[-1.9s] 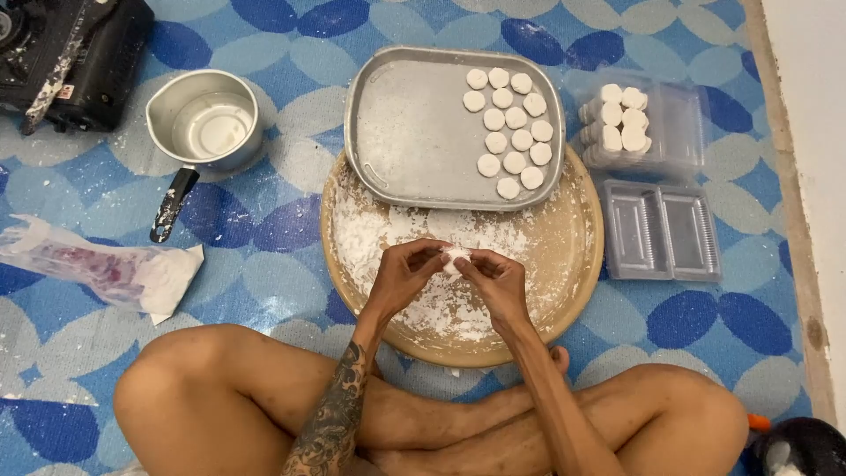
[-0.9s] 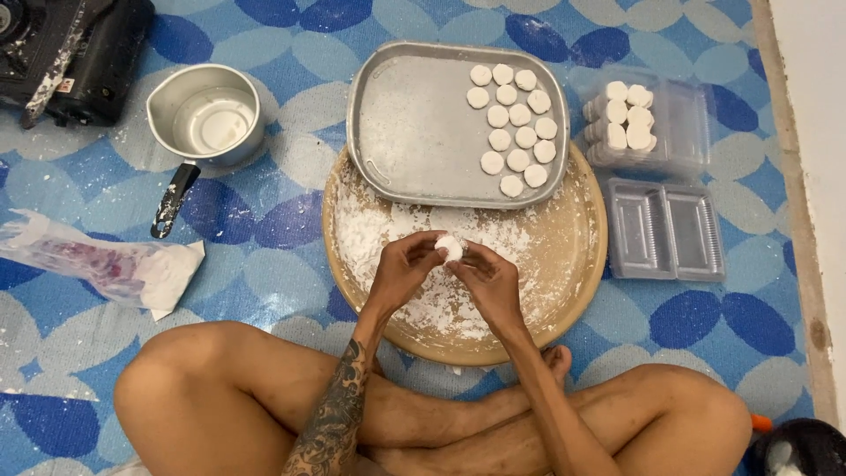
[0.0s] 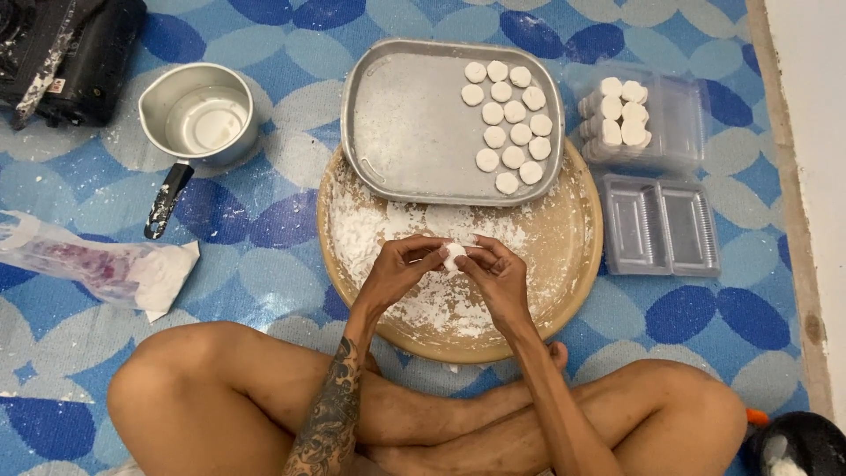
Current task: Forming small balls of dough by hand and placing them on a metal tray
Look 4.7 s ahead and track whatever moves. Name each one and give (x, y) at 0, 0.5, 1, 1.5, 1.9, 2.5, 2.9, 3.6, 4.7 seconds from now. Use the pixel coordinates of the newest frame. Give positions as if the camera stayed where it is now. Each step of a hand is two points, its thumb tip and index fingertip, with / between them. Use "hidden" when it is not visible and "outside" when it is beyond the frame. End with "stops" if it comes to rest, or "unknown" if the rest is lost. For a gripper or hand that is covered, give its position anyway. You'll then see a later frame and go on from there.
left hand: (448, 256)/(449, 243) (449, 256)/(448, 241) (446, 254)/(449, 244) (447, 253)/(448, 241) (445, 248)/(446, 240) (447, 248)/(448, 235) (448, 254)/(443, 227) (453, 261)/(449, 238) (448, 244)/(452, 244)

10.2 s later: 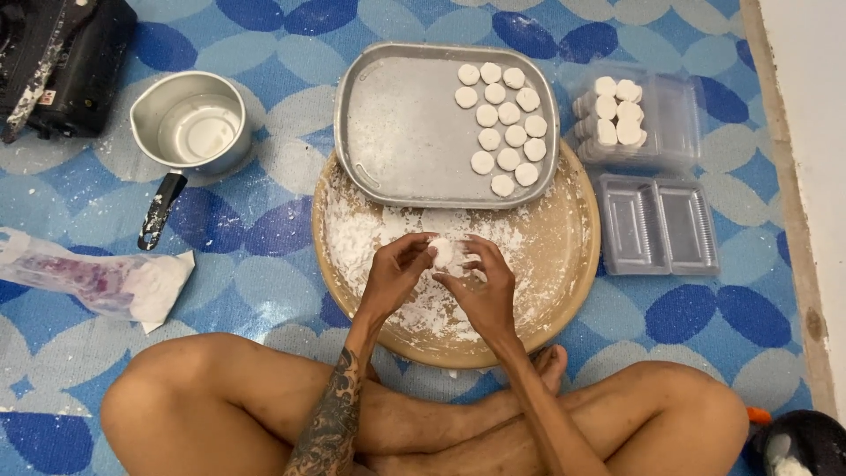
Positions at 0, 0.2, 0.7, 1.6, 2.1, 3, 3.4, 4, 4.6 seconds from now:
left hand: (432, 251)/(435, 238) (443, 258)/(443, 242) (449, 261)/(448, 240) (444, 257)/(444, 240) (445, 259)/(440, 238) (448, 256)/(448, 242) (444, 256)/(445, 242) stops
right hand: (435, 273)/(460, 244) (455, 263)/(461, 251) (462, 256)/(468, 248) (454, 265)/(460, 249) stops

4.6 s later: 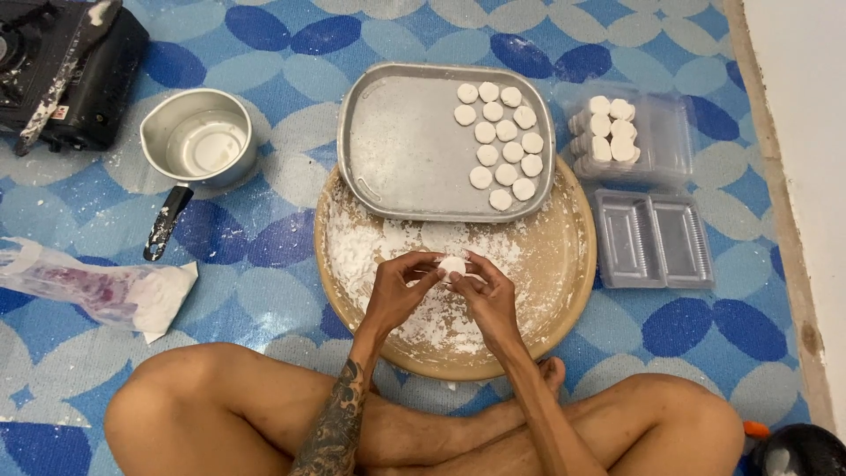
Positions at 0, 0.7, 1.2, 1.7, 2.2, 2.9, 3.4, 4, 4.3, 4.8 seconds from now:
left hand: (445, 274)/(443, 255) (443, 272)/(439, 249) (441, 271)/(441, 254) (451, 282)/(452, 251) (447, 278)/(444, 248) (444, 274)/(450, 244) (443, 267)/(445, 251) (443, 265)/(437, 246) (445, 265)/(441, 254) (441, 264)/(433, 240)

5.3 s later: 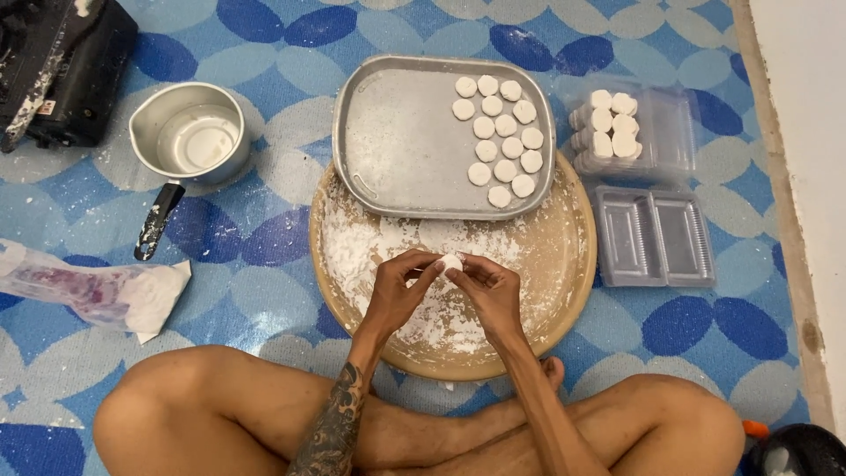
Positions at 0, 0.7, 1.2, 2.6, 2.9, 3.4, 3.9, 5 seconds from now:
small white dough disc: (451, 263) (444, 258) (446, 257) (461, 141) (465, 129) stops
left hand: (441, 265)/(447, 256) (441, 267)/(434, 246) (442, 263)/(438, 248) (452, 137)/(453, 132) (454, 130)/(455, 122) (446, 132)/(448, 125) (480, 278)/(484, 252) (483, 289)/(488, 268)
right hand: (446, 273)/(456, 258) (446, 269)/(451, 259) (448, 263)/(458, 250) (467, 143)/(478, 131) (473, 128)/(481, 114) (484, 140)/(489, 125) (509, 286)/(499, 255) (505, 286)/(501, 270)

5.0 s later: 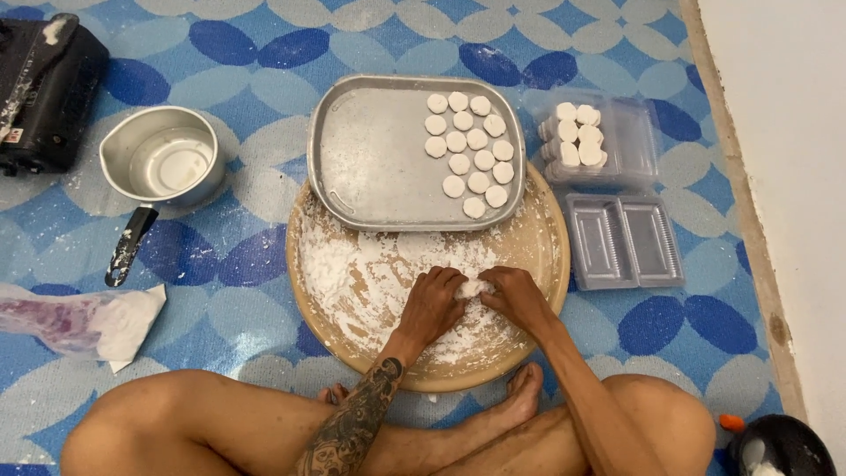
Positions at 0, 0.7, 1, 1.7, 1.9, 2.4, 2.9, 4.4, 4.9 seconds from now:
left hand: (462, 301)/(465, 280) (462, 300)/(463, 279) (461, 300)/(463, 281) (458, 303)/(463, 270) (453, 303)/(454, 258) (364, 326)/(364, 293) (373, 301)/(379, 279) (325, 277)/(326, 260) (314, 281)/(315, 267)
right hand: (483, 297)/(479, 281) (468, 292)/(477, 280) (472, 292)/(479, 279) (489, 273)/(492, 266) (478, 275)/(480, 264) (428, 303)/(426, 290) (429, 307)/(429, 296) (392, 295)/(391, 287) (363, 285)/(369, 269)

